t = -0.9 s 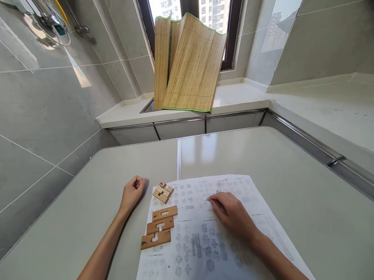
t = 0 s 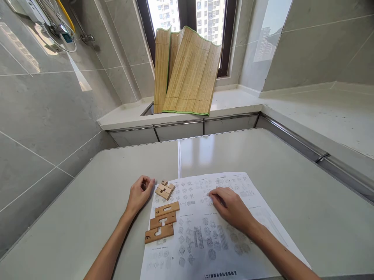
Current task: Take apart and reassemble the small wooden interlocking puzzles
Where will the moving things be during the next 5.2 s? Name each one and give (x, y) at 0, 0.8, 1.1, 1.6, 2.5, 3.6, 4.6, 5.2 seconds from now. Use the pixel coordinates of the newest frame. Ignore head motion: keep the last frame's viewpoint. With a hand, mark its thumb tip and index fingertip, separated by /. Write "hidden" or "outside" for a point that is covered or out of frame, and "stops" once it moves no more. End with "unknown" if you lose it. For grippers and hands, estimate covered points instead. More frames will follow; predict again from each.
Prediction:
small wooden block puzzle: (165, 190) (166, 188) (166, 188) (194, 200) (201, 206) (200, 204) (199, 204) (198, 200)
left hand: (155, 180)/(151, 185) (175, 190)/(165, 179) (174, 190)/(164, 177) (200, 210)/(197, 187) (200, 216)/(193, 190) (200, 216)/(201, 187) (204, 212)/(200, 186) (201, 205)/(199, 187)
right hand: (214, 196)/(210, 201) (213, 196)/(210, 200) (213, 196)/(210, 201) (213, 196)/(210, 199) (208, 220)/(212, 212) (209, 204)/(207, 198) (209, 204)/(204, 199) (208, 203)/(203, 199)

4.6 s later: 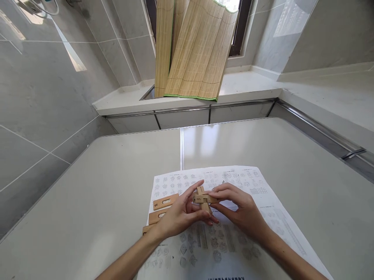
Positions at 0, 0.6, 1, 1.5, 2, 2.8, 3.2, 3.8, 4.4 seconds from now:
small wooden block puzzle: (203, 201) (202, 197) (203, 195) (198, 193) (199, 192) (207, 202) (205, 202) (204, 202) (204, 200)
left hand: (210, 213)/(205, 180) (206, 205)/(203, 182) (204, 195)/(207, 192) (195, 188)/(196, 185) (195, 188)/(194, 187) (204, 198)/(211, 194) (202, 195)/(206, 192) (199, 198)/(206, 187) (214, 222)/(204, 182)
right hand: (215, 203)/(210, 198) (214, 202)/(209, 197) (212, 206)/(212, 200) (209, 216)/(207, 203) (210, 207)/(207, 203) stops

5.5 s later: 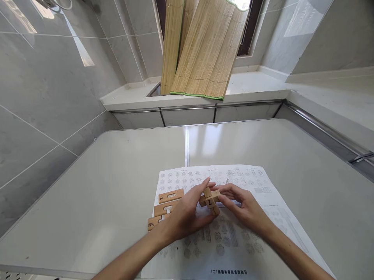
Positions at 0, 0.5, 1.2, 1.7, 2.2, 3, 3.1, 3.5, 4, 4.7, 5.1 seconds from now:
small wooden block puzzle: (210, 200) (214, 204) (219, 189) (243, 172) (245, 172) stops
flat wooden slat with oval slot: (171, 195) (171, 195) (171, 195) (171, 195) (171, 195) (171, 195) (171, 195) (173, 195) (174, 196) (208, 187) (207, 186)
flat notched wooden slat: (166, 208) (166, 208) (166, 208) (166, 208) (166, 208) (166, 208) (166, 208) (178, 206) (171, 206) (212, 200) (210, 199)
flat notched wooden slat marked 3: (157, 222) (157, 222) (157, 222) (157, 222) (157, 222) (157, 222) (157, 222) (182, 226) (174, 224) (221, 217) (214, 214)
left hand: (214, 215)/(211, 179) (213, 213)/(221, 189) (214, 212)/(217, 184) (213, 214)/(223, 200) (212, 215)/(223, 205) (214, 214)/(223, 207) (214, 215)/(223, 208) (188, 217)/(192, 196) (169, 222)/(169, 195) (213, 213)/(205, 186) (199, 186)/(197, 185)
right hand: (219, 196)/(216, 196) (220, 197)/(221, 203) (229, 184)/(227, 190) (250, 172)/(254, 178) (253, 171)/(256, 177) (252, 172)/(254, 175) (252, 172)/(254, 175) (248, 178)/(247, 178) (229, 193)/(227, 200) (225, 194)/(224, 199) (220, 202)/(217, 196)

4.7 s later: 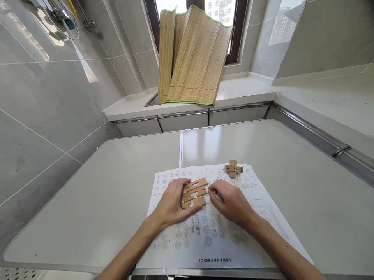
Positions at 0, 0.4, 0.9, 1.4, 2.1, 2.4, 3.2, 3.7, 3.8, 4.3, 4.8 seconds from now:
flat wooden slat with oval slot: (196, 184) (196, 184) (195, 185) (194, 186) (194, 185) (192, 182) (191, 175) stops
flat notched wooden slat: (195, 194) (193, 193) (186, 188) stops
flat notched wooden slat marked 3: (193, 203) (192, 204) (191, 205) (192, 209) (194, 209) (195, 198) (201, 180) stops
left hand: (200, 208)/(194, 184) (189, 185)/(188, 184) (188, 185)/(185, 187) (188, 185)/(185, 189) (192, 190)/(187, 188) (188, 185)/(186, 188) (189, 184)/(189, 184) (189, 188)/(190, 184) stops
right hand: (212, 190)/(211, 195) (208, 198)/(205, 193) (206, 199)/(203, 192) (205, 209)/(201, 200) (206, 212)/(206, 205) (205, 200)/(208, 203) (210, 183)/(219, 195) (210, 181)/(219, 194) (210, 182)/(220, 194) (212, 181)/(219, 191) (210, 183)/(212, 190)

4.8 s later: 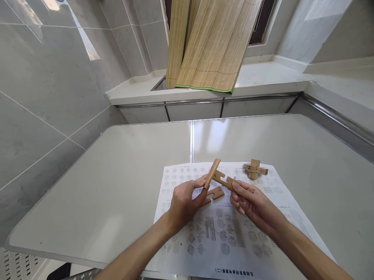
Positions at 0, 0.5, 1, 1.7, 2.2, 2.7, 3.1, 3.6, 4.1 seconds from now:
flat wooden slat with oval slot: (212, 173) (215, 176) (226, 187) (236, 177) (237, 175) (226, 176) (229, 186) (227, 185) (224, 187)
flat notched wooden slat: (213, 194) (213, 194) (212, 196) (211, 197) (209, 181) (218, 184) (225, 199) stops
flat notched wooden slat marked 3: (224, 180) (222, 182) (223, 182) (234, 173) (236, 172) (226, 181) (222, 184) (221, 186) (224, 191)
left hand: (206, 189)/(207, 187) (208, 191)/(208, 189) (210, 198)/(221, 197) (215, 201)/(205, 191) (202, 181)/(200, 192) (213, 191)/(219, 189) (219, 197)/(222, 186) (219, 196)/(219, 184) (219, 197)/(217, 184)
right hand: (232, 185)/(231, 191) (228, 192)/(232, 200) (225, 194)/(219, 201) (232, 181)/(235, 197) (234, 182)/(234, 192) (230, 190)/(233, 199) (230, 191)/(234, 203) (228, 192)/(232, 204) (226, 193)/(232, 205)

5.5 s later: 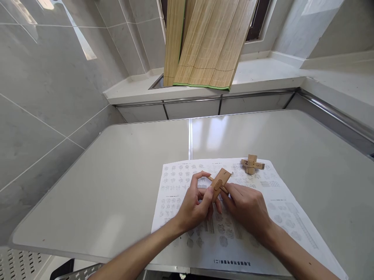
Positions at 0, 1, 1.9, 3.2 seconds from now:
flat wooden slat with oval slot: (219, 182) (217, 179) (214, 180) (235, 162)
flat notched wooden slat: (217, 190) (214, 187) (212, 185) (234, 163)
flat notched wooden slat marked 3: (220, 186) (213, 180) (213, 179) (236, 162)
left hand: (214, 187)/(212, 180) (213, 184)/(202, 168) (209, 181)/(202, 166) (208, 182)/(204, 174)
right hand: (222, 188)/(225, 196) (222, 190)/(221, 194) (220, 190)/(223, 201) (238, 169)/(243, 187)

